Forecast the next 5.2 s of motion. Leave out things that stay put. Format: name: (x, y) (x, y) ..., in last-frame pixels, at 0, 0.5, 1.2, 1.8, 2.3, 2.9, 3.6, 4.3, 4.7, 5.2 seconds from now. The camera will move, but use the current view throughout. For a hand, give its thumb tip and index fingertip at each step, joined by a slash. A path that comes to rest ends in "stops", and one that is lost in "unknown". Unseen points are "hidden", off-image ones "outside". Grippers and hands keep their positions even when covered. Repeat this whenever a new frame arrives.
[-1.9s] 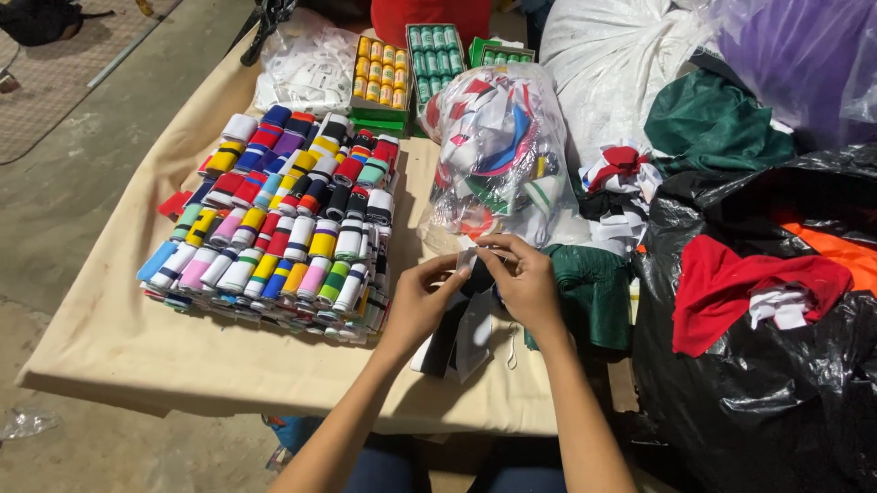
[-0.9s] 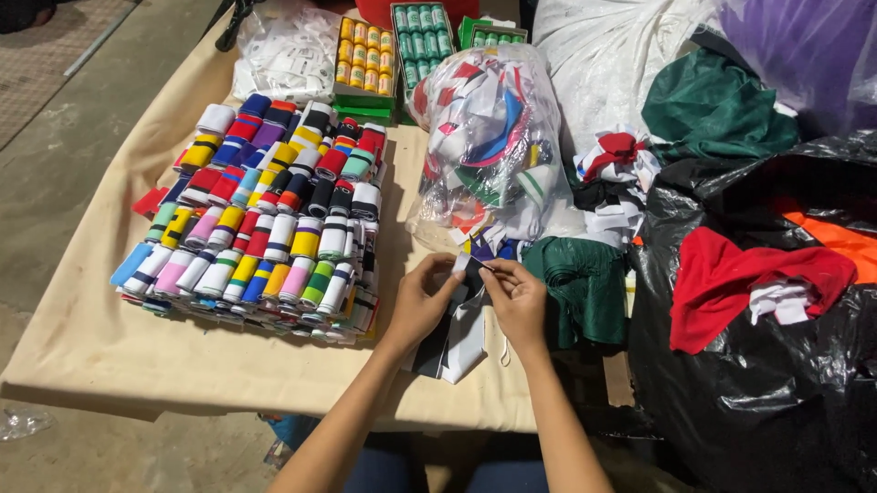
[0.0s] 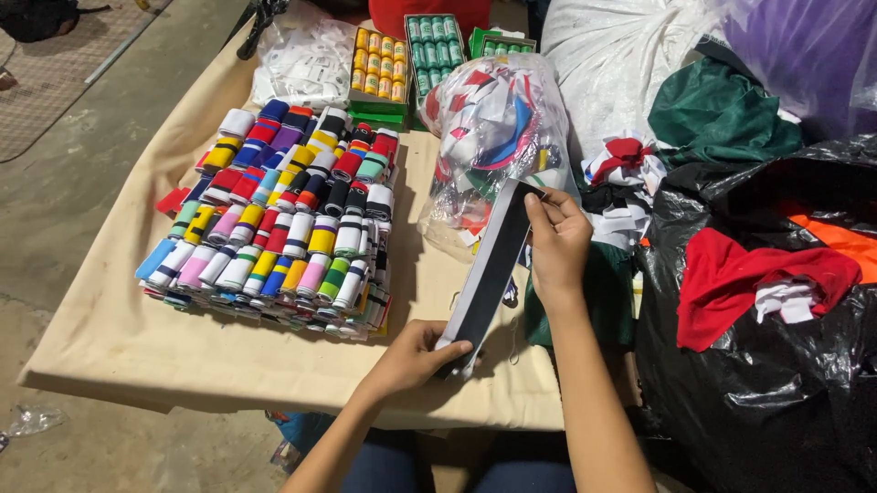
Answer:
black and white fabric strip: (491, 274) (475, 302) (462, 321) stops
left hand: (476, 348)/(469, 355) (475, 339)/(449, 355) (465, 257)/(466, 251) (455, 268)/(469, 264) (465, 264)/(460, 231) (466, 260)/(472, 248) (471, 266)/(471, 246) (461, 265)/(469, 253) (460, 264)/(464, 240) (465, 264)/(471, 245)
right hand: (533, 200)/(536, 195) (502, 240)/(504, 228) (476, 263)/(487, 245) (491, 263)/(484, 250) (485, 257)/(489, 241) (482, 262)/(484, 251) (485, 262)/(492, 243) (484, 269)/(481, 258) (483, 265)/(485, 247) (484, 263)/(485, 250)

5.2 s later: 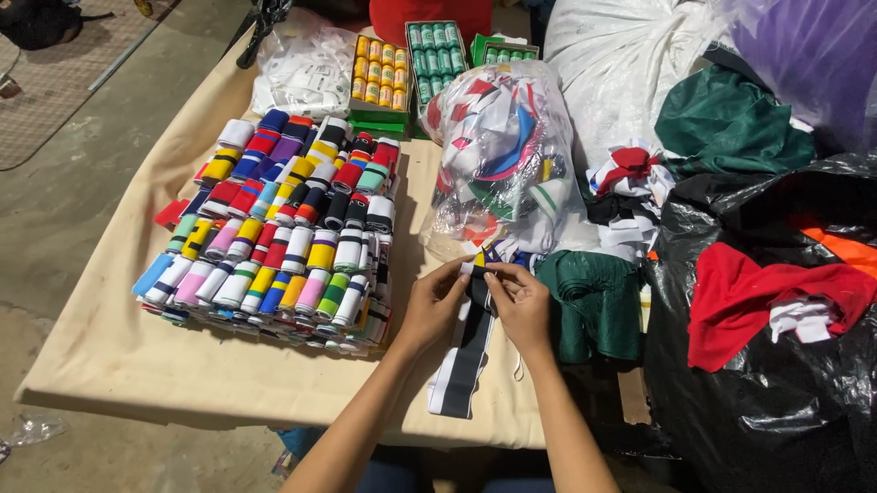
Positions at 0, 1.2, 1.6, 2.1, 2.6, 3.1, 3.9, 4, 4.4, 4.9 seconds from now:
black and white fabric strip: (467, 342) (463, 342) (459, 340) (459, 336) (459, 332) (458, 329) (459, 316) stops
left hand: (467, 280)/(473, 260) (464, 280)/(470, 264) (462, 280)/(468, 265) (463, 279)/(467, 262) (462, 279)/(466, 255) (461, 280)/(467, 264) (454, 274)/(447, 242) (453, 274)/(451, 243) (464, 278)/(458, 251) (474, 285)/(460, 261)
right hand: (486, 278)/(488, 265) (482, 281)/(486, 261) (479, 284)/(483, 264) (478, 284)/(482, 263) (480, 281)/(482, 265) (478, 282)/(486, 260) (475, 282)/(472, 260) (477, 280)/(472, 256) (476, 281)/(477, 268) (488, 277)/(484, 267)

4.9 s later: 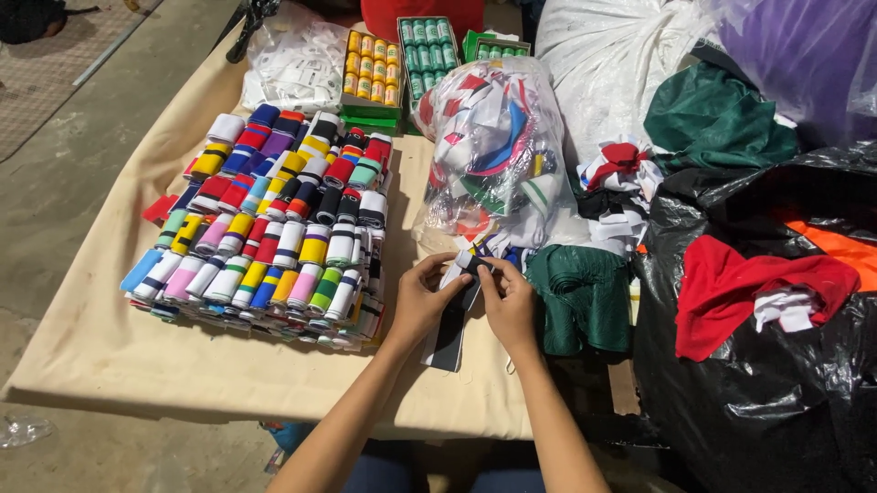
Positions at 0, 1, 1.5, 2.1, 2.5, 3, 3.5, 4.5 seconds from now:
black and white fabric strip: (455, 310) (457, 292) (465, 285) (468, 284) (467, 283) (474, 278) (477, 278) (473, 272)
left hand: (469, 279)/(455, 255) (467, 277)/(463, 262) (474, 285)/(472, 271) (477, 285)/(470, 270) (473, 279)/(470, 264) (474, 284)/(475, 270) (472, 283)/(474, 268) (474, 277)/(473, 260)

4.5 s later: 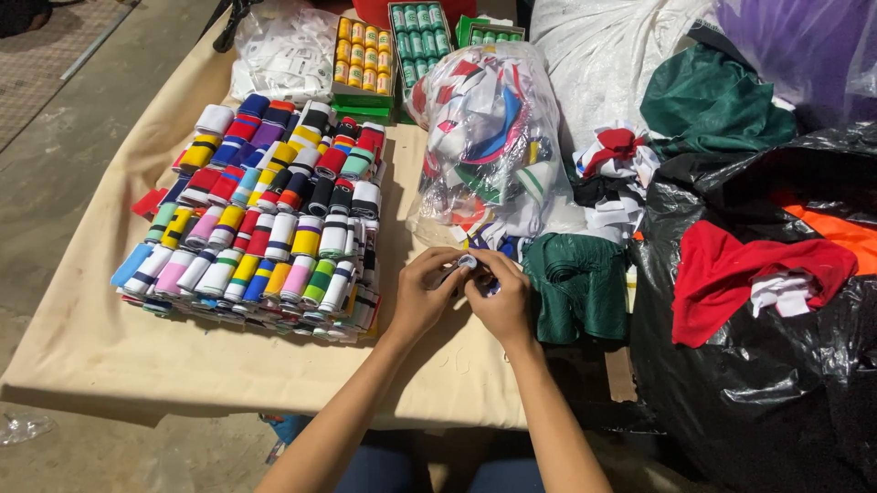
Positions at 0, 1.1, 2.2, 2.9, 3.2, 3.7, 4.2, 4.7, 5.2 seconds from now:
black and white fabric strip: (469, 264) (476, 268) (472, 262) (466, 259) (462, 256) (316, 207) (229, 161) (314, 141) (301, 141)
left hand: (470, 270)/(469, 252) (476, 277)/(473, 257) (475, 277)/(460, 248) (467, 272)/(456, 241) (465, 270)/(451, 247) (292, 263)/(285, 249) (137, 247)/(141, 249) (231, 184)/(231, 217) (289, 169)/(295, 163)
right hand: (472, 278)/(467, 254) (474, 274)/(479, 258) (472, 275)/(476, 260) (472, 272)/(470, 249) (473, 263)/(478, 243) (334, 203)/(332, 182) (246, 149)/(232, 130) (332, 130)/(320, 116) (315, 136)/(305, 126)

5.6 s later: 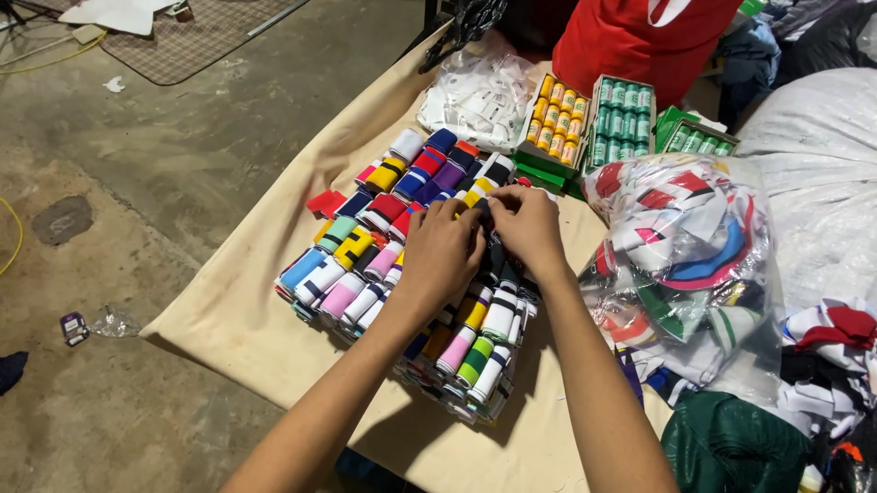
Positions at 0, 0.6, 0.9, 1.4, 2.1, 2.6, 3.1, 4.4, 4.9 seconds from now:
purple fabric piece: (630, 375) (630, 375) (630, 375) (630, 375) (630, 375) (630, 375) (614, 412) (656, 445) (656, 445)
orange and white fabric strip: (625, 329) (625, 329) (625, 329) (625, 329) (625, 329) (625, 329) (620, 327) (587, 439) (582, 399)
left hand: (478, 232)/(477, 218) (475, 235)/(473, 219) (481, 232)/(479, 209) (510, 256)/(505, 209) (569, 429)/(586, 401) (596, 432)/(603, 401) (604, 452)/(610, 427) (592, 442)/(601, 395) (577, 414)/(587, 386)
right hand: (494, 206)/(487, 197) (485, 208)/(478, 198) (486, 205)/(478, 197) (526, 228)/(527, 208) (607, 444)/(611, 444) (635, 454)/(625, 438) (627, 358)/(619, 348) (616, 434)/(615, 425) (597, 349)/(593, 342)

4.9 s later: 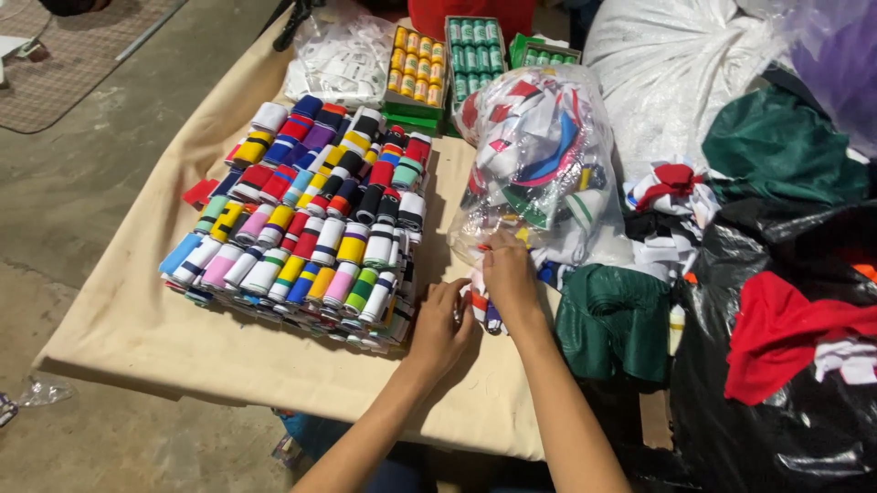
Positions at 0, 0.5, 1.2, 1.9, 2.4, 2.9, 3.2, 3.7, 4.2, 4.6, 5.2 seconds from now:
purple fabric piece: (493, 312) (493, 312) (493, 312) (493, 300) (493, 290) (497, 318) (497, 318) (497, 318) (497, 318) (497, 318) hidden
orange and white fabric strip: (478, 297) (491, 318) (533, 306) (651, 248) stops
yellow, white and purple fabric strip: (515, 257) (515, 257) (515, 257) (515, 257) (515, 257) (515, 257) (489, 284) (481, 336) (472, 339) (472, 338) (486, 323)
white and navy fabric strip: (545, 270) (545, 270) (545, 270) (545, 270) (545, 270) (545, 270) (545, 270) (545, 270) (545, 270) (504, 267) (499, 247)
left hand: (470, 308)/(472, 281) (473, 317)/(487, 305) (528, 317)/(528, 306) (576, 266)/(579, 264) (479, 293)/(488, 270) (485, 290)/(482, 269) (447, 281)/(480, 287) (492, 347)/(489, 303) (483, 298)/(472, 324) (462, 306)/(470, 292) (493, 320)/(486, 281)
right hand: (488, 254)/(483, 249) (496, 334)/(501, 323) (529, 327)/(549, 307) (577, 299)/(578, 282) (490, 282)/(490, 287) (510, 272)/(502, 269) (488, 337)/(466, 330) (511, 289)/(493, 310) (467, 332)/(463, 336) (496, 292)/(500, 275) (523, 307)/(511, 308)

